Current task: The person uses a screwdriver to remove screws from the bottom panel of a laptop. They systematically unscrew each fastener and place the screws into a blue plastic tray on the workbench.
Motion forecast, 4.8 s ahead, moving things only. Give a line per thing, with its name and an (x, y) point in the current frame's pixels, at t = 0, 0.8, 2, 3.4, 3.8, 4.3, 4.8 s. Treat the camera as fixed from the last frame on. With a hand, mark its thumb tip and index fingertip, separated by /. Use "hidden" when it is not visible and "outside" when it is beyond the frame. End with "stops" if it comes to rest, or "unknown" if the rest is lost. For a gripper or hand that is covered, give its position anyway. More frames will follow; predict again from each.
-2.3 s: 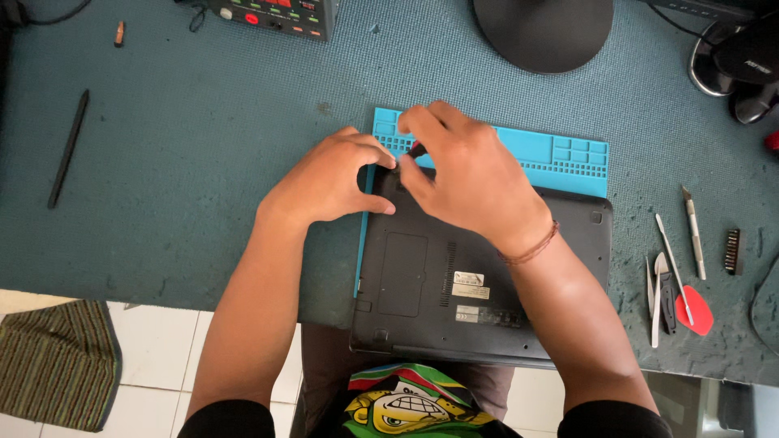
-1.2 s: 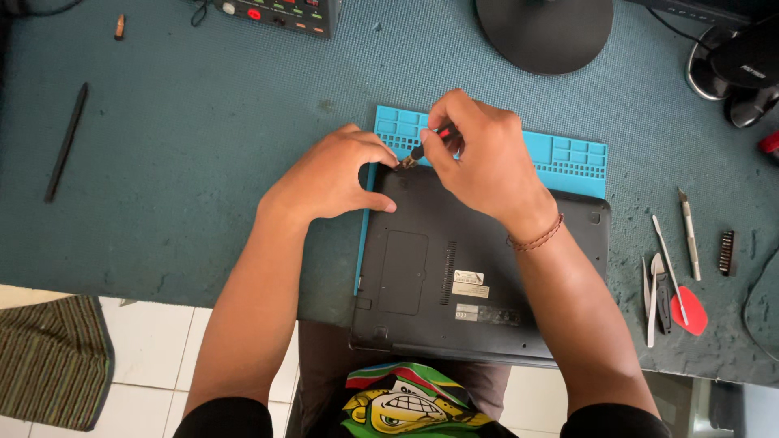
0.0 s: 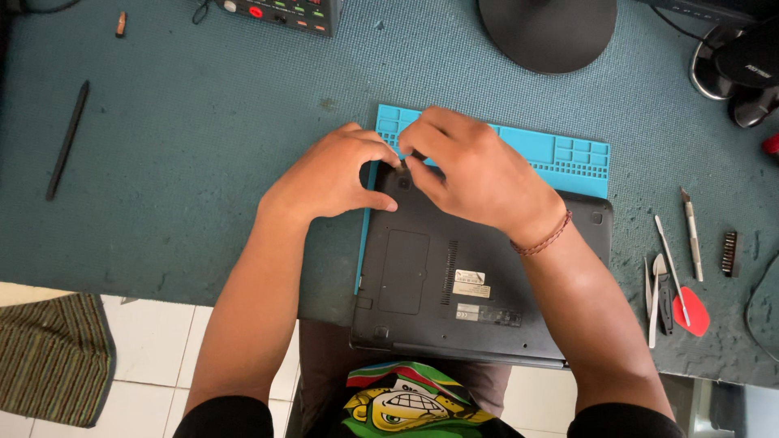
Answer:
black and red precision screwdriver: (416, 155) (418, 153) (425, 144) (506, 151) (537, 220) (557, 213) (562, 216)
left hand: (392, 210)/(393, 170) (391, 211)/(394, 172) (392, 208)/(394, 169) (403, 153)/(404, 162) (470, 216)/(473, 213) (537, 216)/(542, 220) (522, 208)/(524, 214)
right hand: (411, 154)/(414, 156) (403, 149)/(423, 146) (431, 144)/(413, 117) (523, 133)/(537, 119) (555, 206)/(558, 210) (581, 200)/(579, 207) (586, 206)/(583, 211)

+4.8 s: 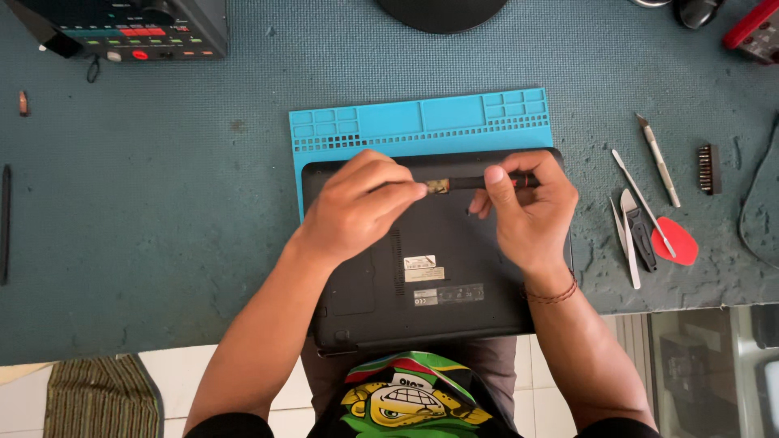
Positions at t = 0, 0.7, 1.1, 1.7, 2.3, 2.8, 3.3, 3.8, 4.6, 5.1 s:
black and red precision screwdriver: (477, 183) (505, 181) (609, 152) (639, 150) (621, 135) (604, 134) (600, 139) (597, 139) (604, 140) (613, 134)
left hand: (420, 188)/(422, 194) (426, 198)/(425, 184) (384, 162)/(401, 151) (504, 216)/(510, 178) (555, 213)/(550, 153) stops
right hand: (495, 167)/(498, 172) (520, 170)/(526, 175) (626, 139)/(642, 145) (647, 153)/(686, 138) (622, 132)/(643, 109) (602, 133)/(611, 112) (596, 131)/(613, 133) (598, 127)/(618, 124) (597, 123)/(628, 132) (611, 125)/(622, 122)

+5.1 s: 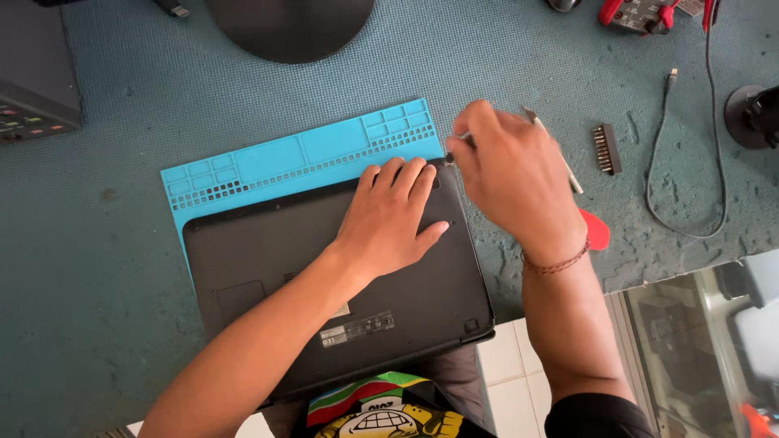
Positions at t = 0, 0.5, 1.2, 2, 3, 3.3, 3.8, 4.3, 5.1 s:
black and red precision screwdriver: (463, 146) (457, 151) (458, 150) (461, 144) (448, 153) (456, 144) (451, 152) (457, 147) (461, 146)
right hand: (457, 138)/(468, 133) (452, 140)/(458, 145) (452, 134)/(473, 140) (455, 136)/(476, 132) (458, 150)/(444, 150) (455, 133)/(465, 135) (463, 147)/(446, 146) (459, 148)/(454, 137) (459, 147)/(455, 131)

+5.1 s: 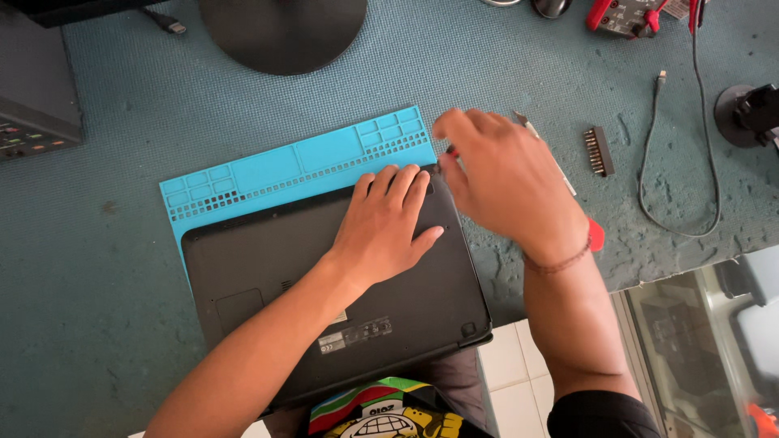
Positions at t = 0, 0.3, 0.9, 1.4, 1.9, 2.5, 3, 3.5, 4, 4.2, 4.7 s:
right hand: (450, 154)/(446, 139) (455, 157)/(442, 157) (445, 142)/(460, 136) (449, 139)/(467, 145) (463, 167)/(433, 155) (439, 134)/(463, 132) (466, 144)/(454, 147) (453, 151)/(441, 141) (441, 150)/(454, 130) (455, 150)/(441, 139) (438, 153)/(449, 135)

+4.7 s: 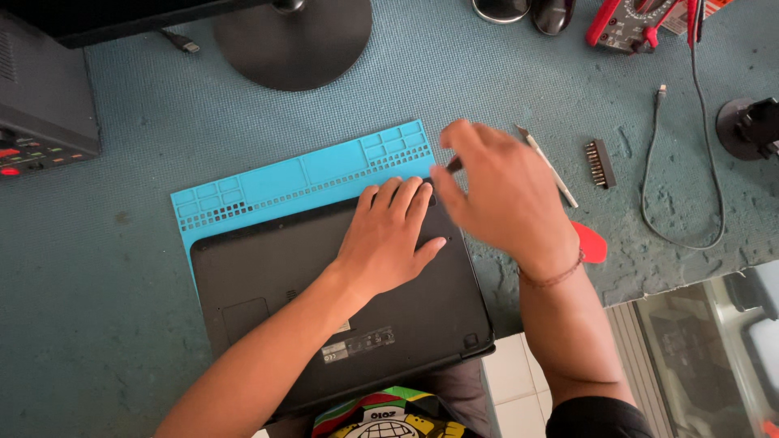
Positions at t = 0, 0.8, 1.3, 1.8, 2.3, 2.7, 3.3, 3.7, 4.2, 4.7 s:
left hand: (442, 240)/(424, 188) (439, 240)/(426, 189) (440, 241)/(427, 189) (439, 232)/(428, 190) (429, 195)/(431, 191) stops
right hand: (438, 167)/(449, 150) (446, 157)/(456, 143) (464, 152)/(472, 139) (454, 159)/(457, 144) (443, 165)/(453, 154) (448, 166)/(452, 151) (449, 175)/(445, 152) (451, 163)/(448, 147) (449, 168)/(445, 149) (449, 170)/(447, 154)

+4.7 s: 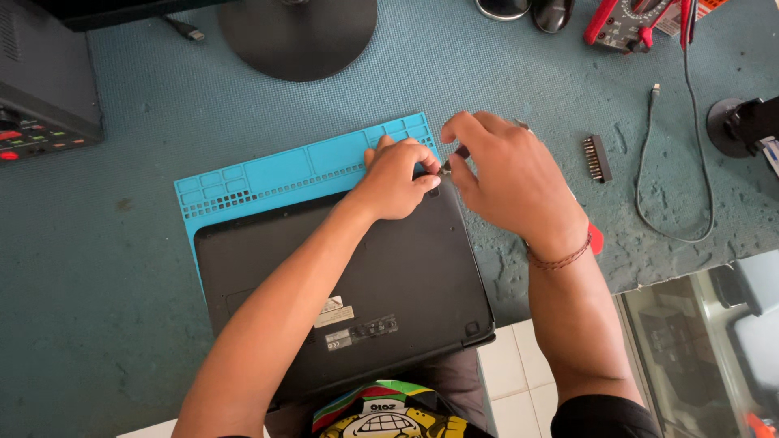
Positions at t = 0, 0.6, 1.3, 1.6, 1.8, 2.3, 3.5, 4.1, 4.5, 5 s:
black and red precision screwdriver: (460, 155) (473, 144) (453, 220) (444, 250) (438, 261) (421, 271) (381, 273) (371, 178) (442, 121) (463, 121)
left hand: (433, 184)/(435, 181) (439, 175)/(439, 170) (416, 240)/(418, 242) (401, 262)/(404, 264) (398, 281)/(396, 277) (376, 293)/(377, 284) (348, 260)/(357, 265) (331, 163)/(334, 171) (348, 149)/(354, 148) (406, 136)/(397, 154)
right hand: (456, 158)/(454, 141) (473, 138)/(471, 121) (465, 202)/(463, 208) (459, 235)/(462, 238) (451, 249)/(455, 250) (422, 271)/(436, 263) (366, 269)/(371, 259) (353, 170)/(354, 163) (430, 114)/(432, 107) (447, 115)/(450, 107)

